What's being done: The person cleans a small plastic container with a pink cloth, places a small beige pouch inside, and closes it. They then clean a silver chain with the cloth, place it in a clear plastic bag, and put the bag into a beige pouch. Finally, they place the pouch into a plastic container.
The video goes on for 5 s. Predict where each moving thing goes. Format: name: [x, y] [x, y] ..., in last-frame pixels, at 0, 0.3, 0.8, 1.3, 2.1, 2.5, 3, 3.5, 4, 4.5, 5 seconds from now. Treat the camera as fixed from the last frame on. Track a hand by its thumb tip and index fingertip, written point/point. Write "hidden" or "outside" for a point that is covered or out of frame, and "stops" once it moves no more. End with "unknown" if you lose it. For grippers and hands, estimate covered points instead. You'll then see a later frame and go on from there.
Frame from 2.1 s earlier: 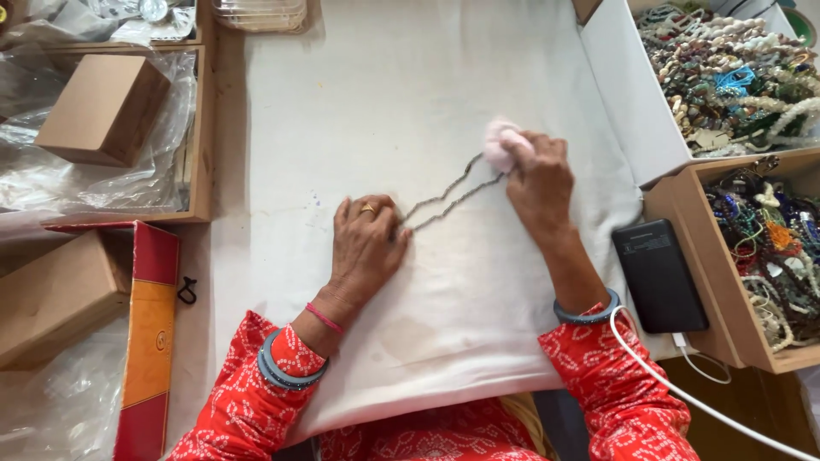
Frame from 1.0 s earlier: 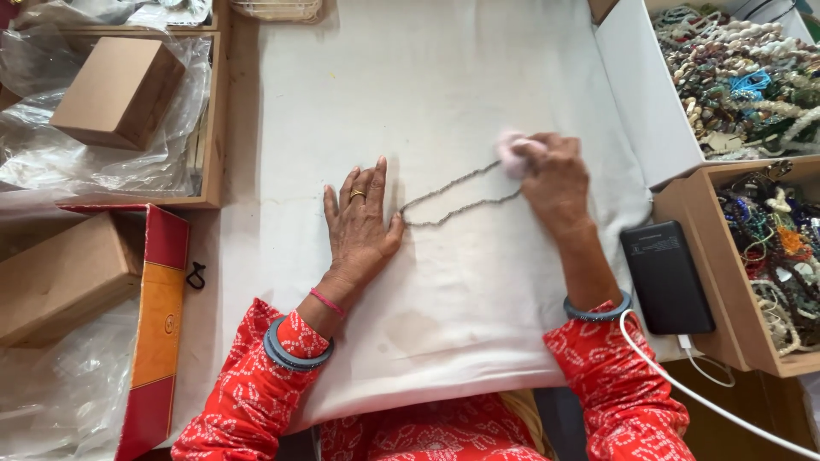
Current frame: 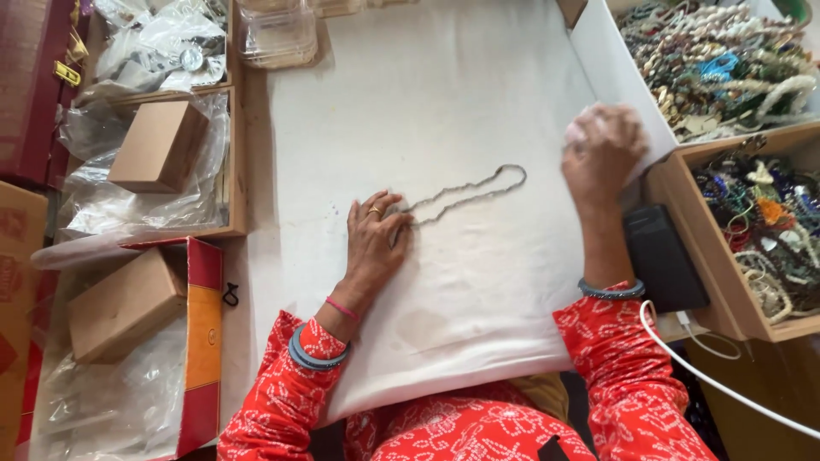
pink cloth: [592, 125] [602, 144] stops
silver chain: [463, 195] [452, 197] [462, 191] [444, 201] [436, 195] [446, 193] [432, 198] [433, 193] [437, 194] [417, 174] [436, 193]
left hand: [406, 229]/[411, 223] [411, 231]/[410, 225] [449, 201]/[446, 162] [429, 187]/[431, 189] [422, 183]/[438, 171] [439, 194]/[450, 192] [396, 174]/[410, 173] [427, 192]/[437, 177] [424, 189]/[432, 194] [405, 176]/[416, 156] [449, 210]/[443, 190]
right hand: [572, 144]/[572, 130] [493, 176]/[490, 169] [475, 173]/[477, 171] [455, 189]/[455, 174] [454, 196]/[440, 188] [452, 189]/[447, 181] [453, 185]/[450, 172] [444, 194]/[439, 186] [450, 185]/[447, 171] [449, 195]/[441, 187] [446, 189]/[443, 180]

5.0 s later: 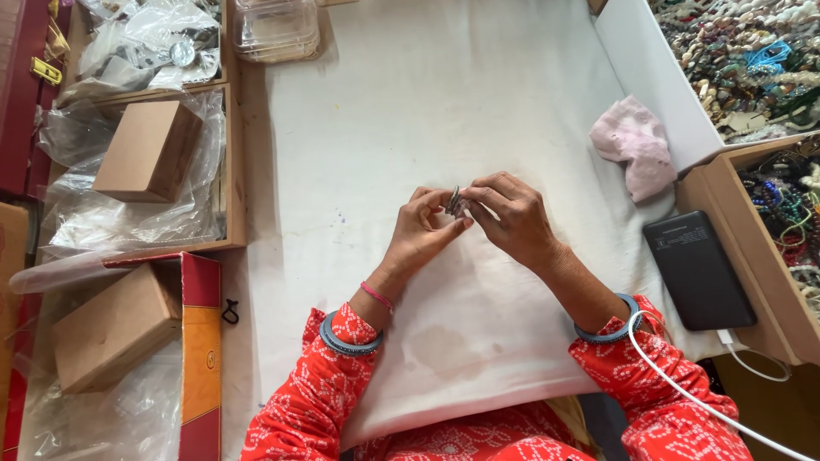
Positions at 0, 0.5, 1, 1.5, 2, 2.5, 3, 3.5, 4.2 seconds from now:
silver chain: [455, 202] [441, 191] [452, 200] [452, 205] [456, 205] [466, 208] stops
left hand: [469, 219]/[462, 198] [436, 193]/[444, 194] [451, 209]/[457, 205] [452, 204]/[454, 207] [459, 212]/[461, 212] [458, 217]/[455, 195] [448, 210]/[444, 204] [454, 218]/[450, 208] [454, 219]/[448, 201]
right hand: [466, 199]/[464, 191] [460, 207]/[459, 184] [452, 213]/[455, 196] [467, 198]/[461, 186] [463, 214]/[456, 175] [471, 202]/[463, 177] [467, 202]/[465, 195] [482, 188]/[482, 179] [467, 218]/[467, 180]

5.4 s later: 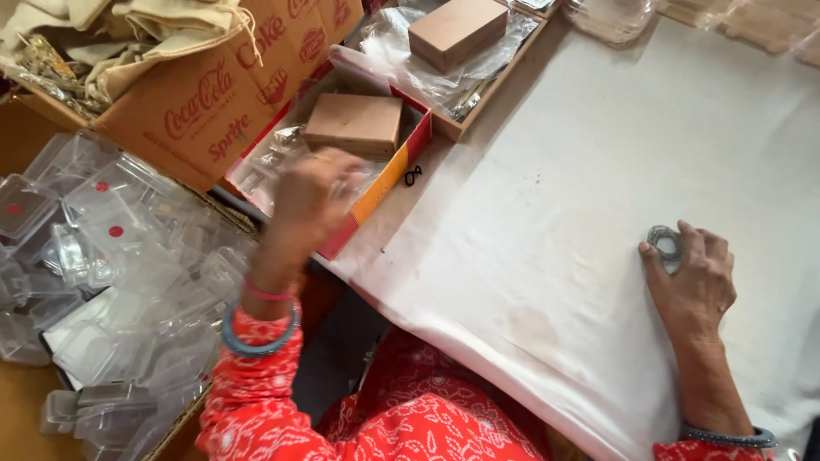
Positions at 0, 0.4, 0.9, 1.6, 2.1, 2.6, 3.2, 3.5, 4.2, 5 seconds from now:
silver chain: [664, 243] [662, 241] [663, 241] [688, 247] stops
small clear plastic bag: hidden hidden [326, 142] [613, 212] [638, 241] [629, 247] [624, 254] [624, 273] [618, 258] [617, 258]
left hand: [364, 177]/[363, 167] [330, 208]/[327, 182] [315, 155]/[308, 160] [581, 217]/[583, 217] [606, 216]/[622, 218] [606, 225]/[612, 231] [608, 245]/[628, 202] [627, 305]/[659, 234] [630, 291]/[644, 225] [627, 286]/[643, 226]
right hand: [642, 250]/[681, 228] [649, 251]/[681, 233] [650, 252]/[678, 235] [607, 264]/[603, 247] [662, 264]/[647, 271] [649, 269]/[637, 275] [650, 265]/[650, 267] [632, 268]/[632, 268] [652, 262]/[638, 258] [632, 265]/[623, 273]

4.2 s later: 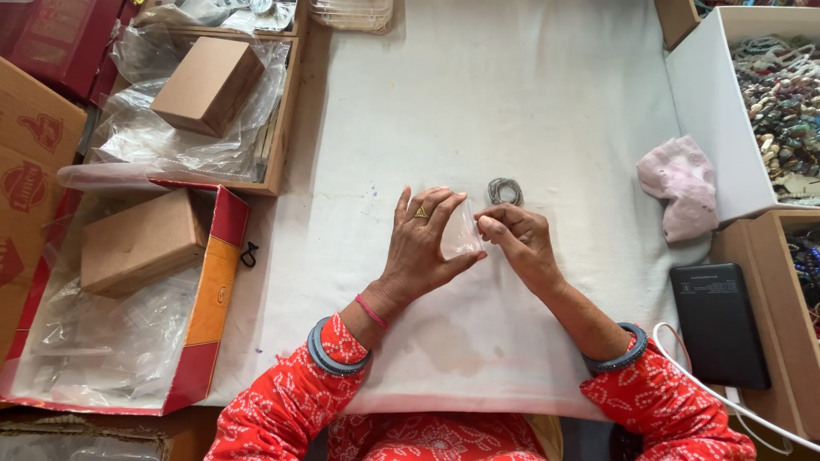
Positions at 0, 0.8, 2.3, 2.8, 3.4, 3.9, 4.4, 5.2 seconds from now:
silver chain: [505, 192] [505, 192] [505, 192] [505, 192] [505, 192] [505, 192] [504, 195] [531, 205]
small clear plastic bag: [461, 230] [461, 231] [478, 215] [469, 218] [467, 229] [468, 237] stops
left hand: [485, 255]/[462, 195] [480, 252]/[462, 196] [463, 228]/[467, 224] [452, 231]/[445, 230] [485, 251]/[467, 196] [486, 259]/[469, 202] [485, 256]/[468, 204] [487, 259]/[469, 196]
right hand: [488, 219]/[477, 220] [476, 229]/[474, 238] [465, 236]/[468, 235] [482, 224]/[489, 227] [485, 234]/[474, 230] [487, 235]/[468, 229] [513, 190]/[524, 176] [544, 205]/[549, 191]

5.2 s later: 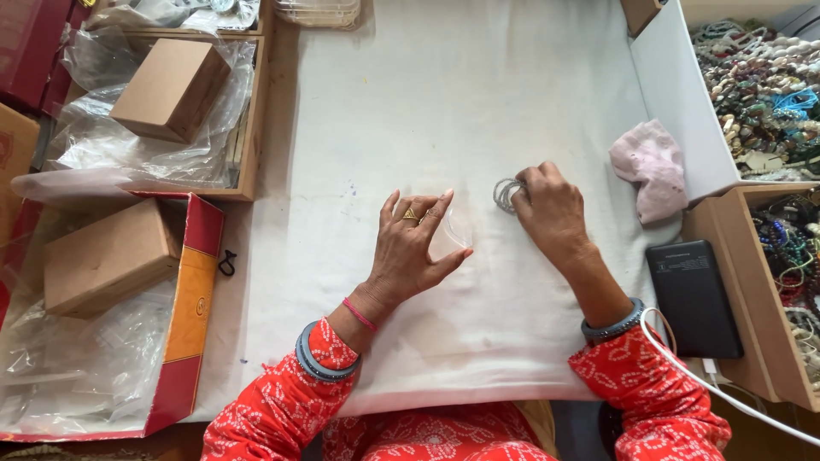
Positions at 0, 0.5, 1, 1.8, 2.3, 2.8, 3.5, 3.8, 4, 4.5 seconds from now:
silver chain: [509, 195] [469, 225] [457, 233] [439, 228] [436, 232] [437, 232] [454, 233] [438, 247] [437, 245] [463, 221]
small clear plastic bag: [451, 230] [449, 230] [448, 233] [439, 228] [437, 231] [440, 231] [454, 225] [440, 240] [440, 239] [466, 213]
left hand: [470, 252]/[449, 189] [470, 254]/[448, 194] [468, 258]/[453, 194] [460, 245]/[440, 182] [456, 241]/[440, 181] [455, 238]/[441, 181] [439, 215]/[448, 206] [438, 217]/[445, 220] stops
right hand: [521, 194]/[525, 180] [482, 213]/[475, 204] [467, 228]/[462, 205] [449, 239]/[452, 220] [445, 238]/[445, 212] [443, 241]/[444, 223] [471, 212]/[466, 206] [455, 225]/[453, 229] [450, 234]/[445, 231] [482, 205]/[482, 180]

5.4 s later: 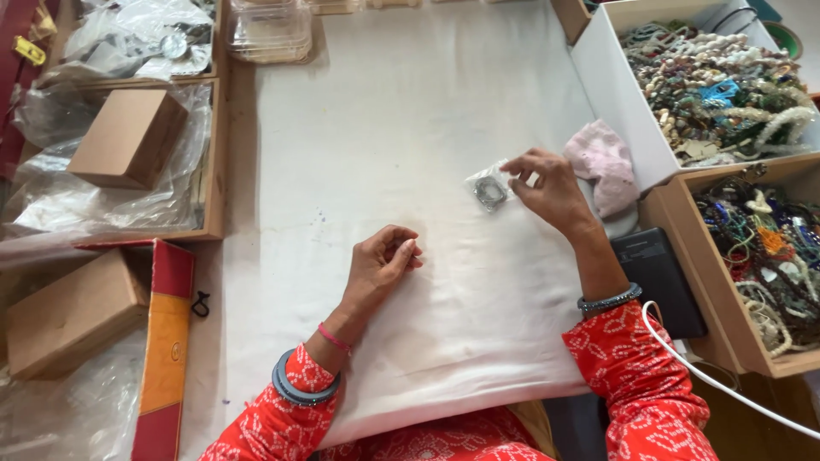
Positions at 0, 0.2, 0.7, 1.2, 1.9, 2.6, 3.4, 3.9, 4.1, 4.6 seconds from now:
silver chain: [489, 192] [481, 191] [461, 189] [459, 187] [457, 184] [463, 184] [465, 184] [469, 178] stops
small clear plastic bag: [492, 187] [484, 184] [461, 187] [460, 185] [458, 181] [466, 181] [469, 182] [476, 176] stops
beige drawstring pouch: hidden hidden hidden hidden hidden hidden hidden [338, 149] [388, 191] [423, 209]
left hand: [413, 241]/[417, 238] [416, 246]/[418, 241] [379, 282]/[377, 268] outside outside unknown
right hand: [512, 174]/[503, 162] [487, 194]/[482, 182] [474, 174]/[469, 169] [474, 174]/[469, 170] [475, 171]/[469, 167] [491, 171]/[487, 167] [493, 170]/[491, 166] [430, 198]/[414, 193] [436, 189]/[415, 189] [431, 206]/[424, 201]

